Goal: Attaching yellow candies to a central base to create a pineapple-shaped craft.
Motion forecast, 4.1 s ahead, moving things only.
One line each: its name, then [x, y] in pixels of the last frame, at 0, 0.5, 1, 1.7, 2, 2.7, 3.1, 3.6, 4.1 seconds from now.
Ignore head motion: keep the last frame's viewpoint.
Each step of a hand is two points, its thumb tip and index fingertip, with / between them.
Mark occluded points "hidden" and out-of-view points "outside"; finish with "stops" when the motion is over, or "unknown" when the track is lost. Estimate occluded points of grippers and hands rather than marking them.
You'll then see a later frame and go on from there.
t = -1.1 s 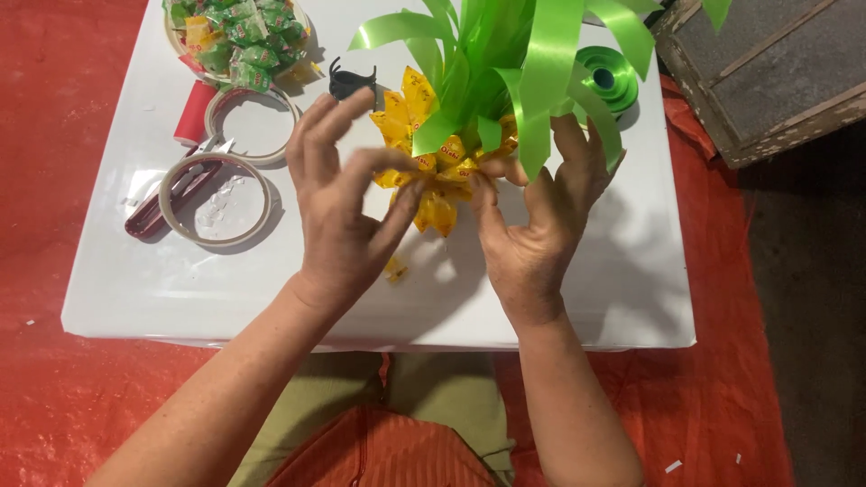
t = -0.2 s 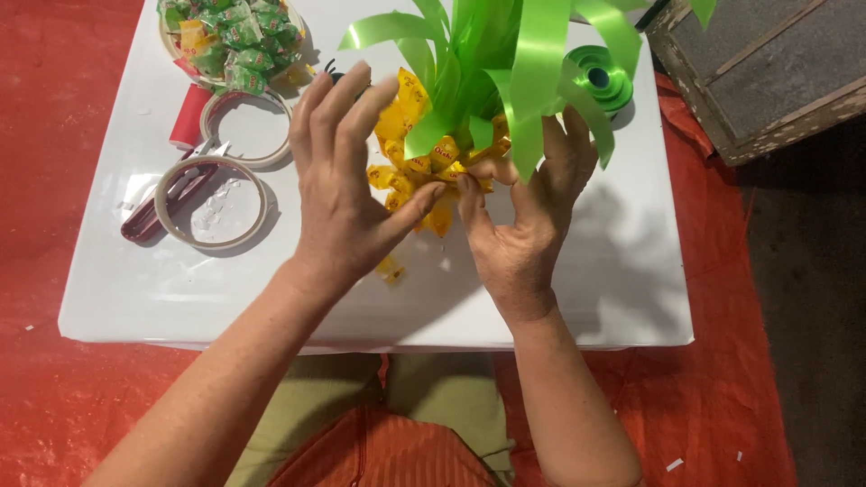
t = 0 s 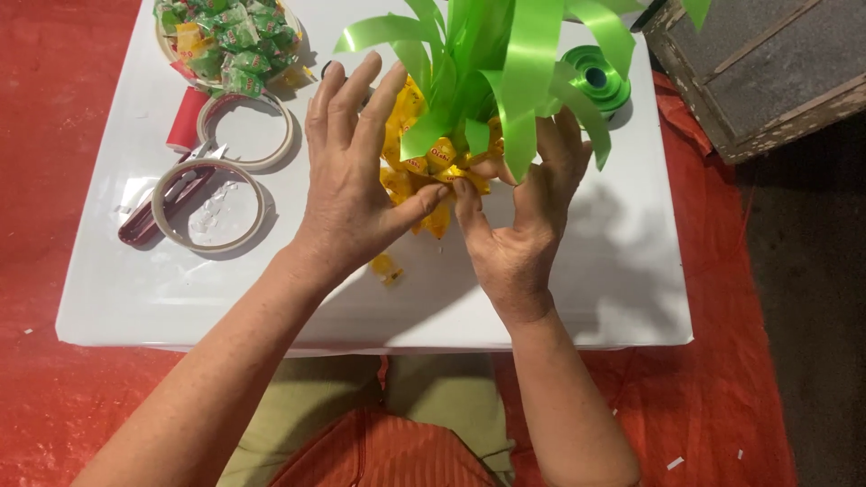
left hand: [450, 181]/[398, 75] [433, 184]/[411, 82] [431, 179]/[411, 70] [431, 179]/[419, 77] [429, 181]/[418, 75] [424, 181]/[398, 55] [339, 248]/[336, 204] [390, 272]/[399, 233] [410, 288]/[428, 244]
right hand: [466, 167]/[486, 169] [477, 198]/[551, 103] [442, 187]/[518, 97] [452, 177]/[475, 123] [449, 180]/[482, 119] [442, 181]/[473, 124] [517, 227]/[545, 192] [443, 255]/[451, 228] [448, 253]/[447, 231]

